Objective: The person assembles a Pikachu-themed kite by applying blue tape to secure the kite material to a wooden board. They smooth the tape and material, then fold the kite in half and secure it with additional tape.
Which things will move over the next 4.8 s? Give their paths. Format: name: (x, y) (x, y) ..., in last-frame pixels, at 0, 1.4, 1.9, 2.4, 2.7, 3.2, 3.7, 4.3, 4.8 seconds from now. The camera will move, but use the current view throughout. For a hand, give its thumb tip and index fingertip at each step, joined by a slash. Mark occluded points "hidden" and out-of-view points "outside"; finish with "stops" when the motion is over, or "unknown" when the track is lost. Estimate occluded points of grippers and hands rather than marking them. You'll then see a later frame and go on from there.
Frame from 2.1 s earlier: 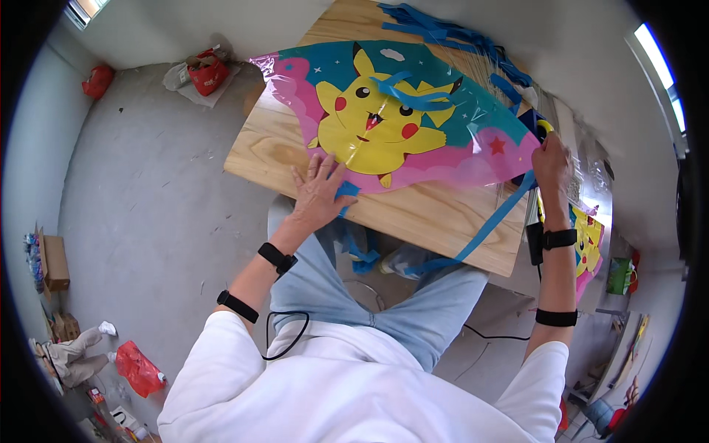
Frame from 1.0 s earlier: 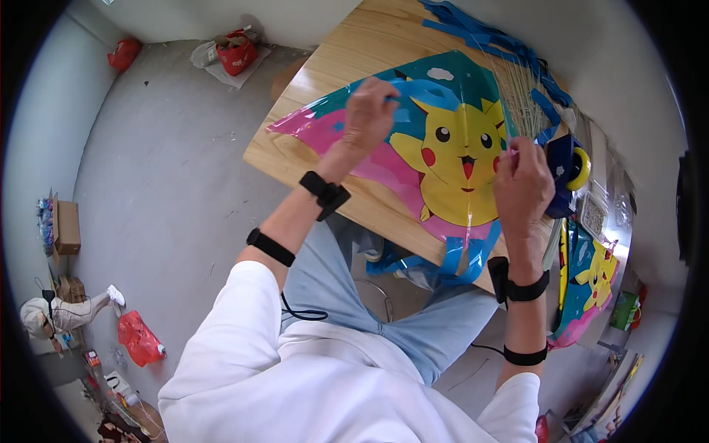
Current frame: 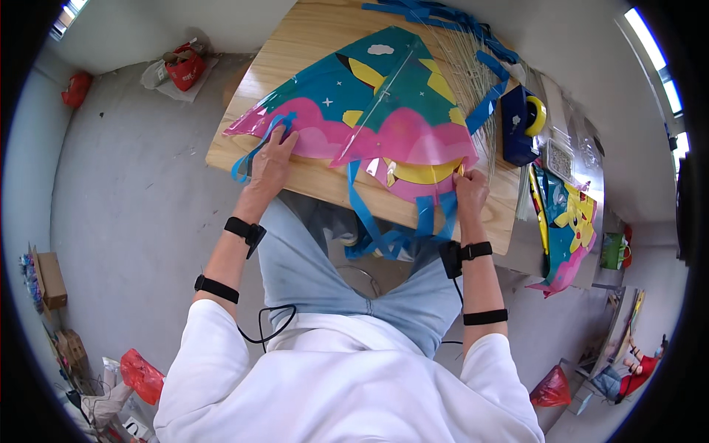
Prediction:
Pikachu kite with blue tails: (377, 111) (388, 99) stops
blue ribbon strip: (257, 147) (323, 247) (325, 224) (321, 251) (322, 228) (307, 234) (297, 225) (283, 227) (274, 221)
left hand: (282, 155)/(295, 134) (308, 229)/(323, 225) (297, 221)/(301, 203) (322, 212)/(334, 202) (294, 186)/(300, 187) (294, 191)/(297, 196) (277, 252)/(280, 257) (286, 213)/(286, 204) (283, 184)/(282, 189)
right hand: (458, 175)/(466, 178) (306, 216)/(305, 183) (369, 195)/(353, 216) (336, 212)/(330, 244) (330, 244)/(331, 270) (324, 258)/(322, 259) (348, 168)/(353, 174) (295, 194)/(297, 197) (308, 177)/(311, 169)

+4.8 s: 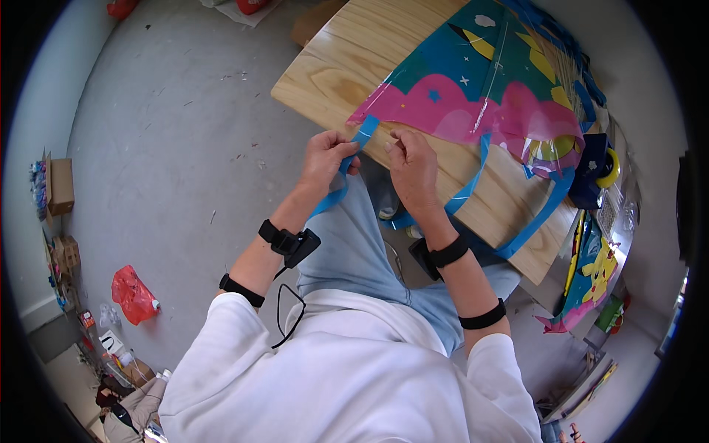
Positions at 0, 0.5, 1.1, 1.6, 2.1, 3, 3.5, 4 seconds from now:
blue ribbon strip: (339, 183) (340, 183) (374, 121) (326, 203) (324, 204) (354, 141) (347, 140) (346, 141)
left hand: (358, 143)/(355, 148) (358, 140)/(356, 147) (361, 152)/(371, 132) (361, 147)/(371, 124) (361, 160)/(370, 124) (357, 159)/(363, 120) (348, 159)/(358, 118) (349, 160)/(358, 119)
right hand: (389, 145)/(394, 136) (374, 154)/(380, 130) (372, 150)/(379, 126) unknown

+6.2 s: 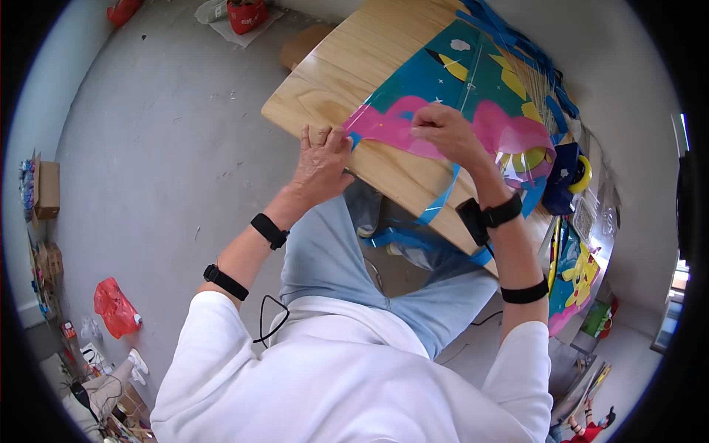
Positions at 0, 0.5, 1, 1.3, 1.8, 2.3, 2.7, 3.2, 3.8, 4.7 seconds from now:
left hand: (347, 177)/(349, 139) (350, 181)/(350, 143) (349, 182)/(351, 145) (350, 183)/(352, 149) (351, 183)/(353, 148) (352, 183)/(354, 148) (352, 183)/(352, 149) (352, 185)/(355, 154) (351, 184)/(355, 155) (346, 185)/(351, 150)
right hand: (414, 128)/(419, 126) (364, 140)/(367, 138) (372, 145)/(369, 141) (368, 144)/(371, 140) (364, 130)/(364, 126) (366, 130)/(364, 128) (366, 131)/(362, 131) (367, 133)/(366, 130) (366, 117)/(378, 111) (358, 132)/(371, 129)

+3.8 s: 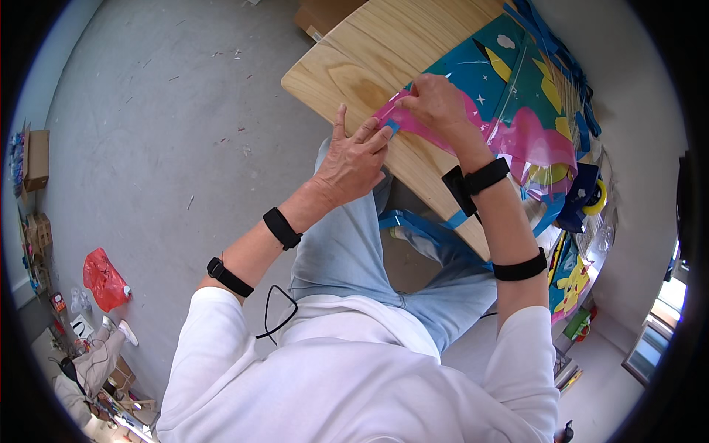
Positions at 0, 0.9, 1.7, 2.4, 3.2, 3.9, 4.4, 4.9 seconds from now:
Pikachu kite with blue tails: (500, 106) (500, 106) (497, 105) (485, 105) (584, 229) (545, 257) (385, 93) (322, 109)
blue ribbon strip: (392, 127) (379, 129) (352, 139) (331, 154) (365, 196) (446, 298) (314, 202) (261, 331)
left hand: (377, 174)/(386, 143) (371, 174)/(382, 138) (362, 161)/(368, 137) (368, 92)/(362, 90) (492, 105)/(483, 51) (544, 84)/(556, 73) unknown
right hand: (402, 102)/(415, 97) (388, 115)/(404, 114) (466, 141)/(482, 138) (452, 140)/(454, 137) unknown

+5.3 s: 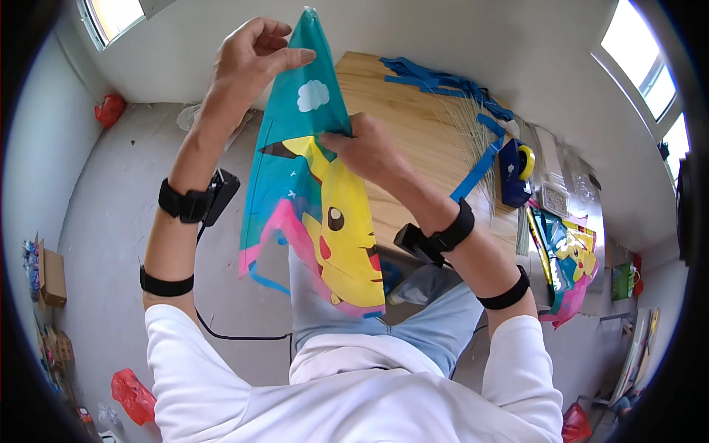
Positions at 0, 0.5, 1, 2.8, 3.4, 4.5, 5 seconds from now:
Pikachu kite with blue tails: (321, 188) (347, 38) (385, 191) (393, 212) (402, 152) (473, 99) (473, 99)
blue ribbon strip: (266, 281) (282, 172) hidden hidden hidden hidden hidden
left hand: (305, 51)/(290, 38) (421, 254)/(439, 208) (240, 152)/(250, 150) (367, 245)/(383, 231) (382, 176)/(393, 154) (360, 205)/(365, 184) (538, 197)/(528, 192)
right hand: (318, 138)/(335, 144) outside (459, 202)/(457, 208) (414, 243)/(424, 218) (444, 187)/(438, 174) (482, 148)/(484, 149) (488, 315)/(487, 321)

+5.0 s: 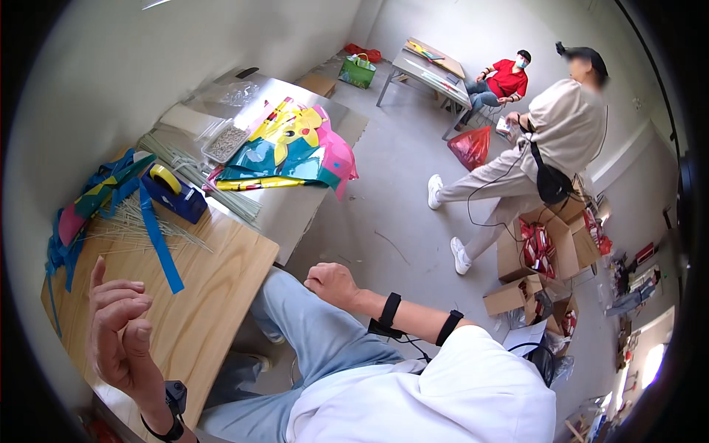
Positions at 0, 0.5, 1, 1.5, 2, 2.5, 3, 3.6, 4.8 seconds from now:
Pikachu kite sheet without tails: (294, 146) (294, 146) (294, 146) (297, 149) (293, 148) (299, 150) (292, 108) (134, 297) (185, 343)
left hand: (144, 313)/(143, 310) (265, 315)/(260, 316) (285, 339)/(279, 339) (283, 304)/(277, 303) (282, 310)/(276, 308) (270, 317)/(264, 317) (247, 265)/(204, 228) (124, 363)/(109, 346) (161, 370)/(148, 351)
right hand: (306, 281)/(313, 281) (332, 232)/(335, 239) (341, 188)/(344, 202) (348, 183)/(350, 184) (360, 168)/(362, 168) (346, 151)/(350, 155) (281, 93)/(279, 106) (131, 354)/(106, 302) (147, 302)/(149, 291)

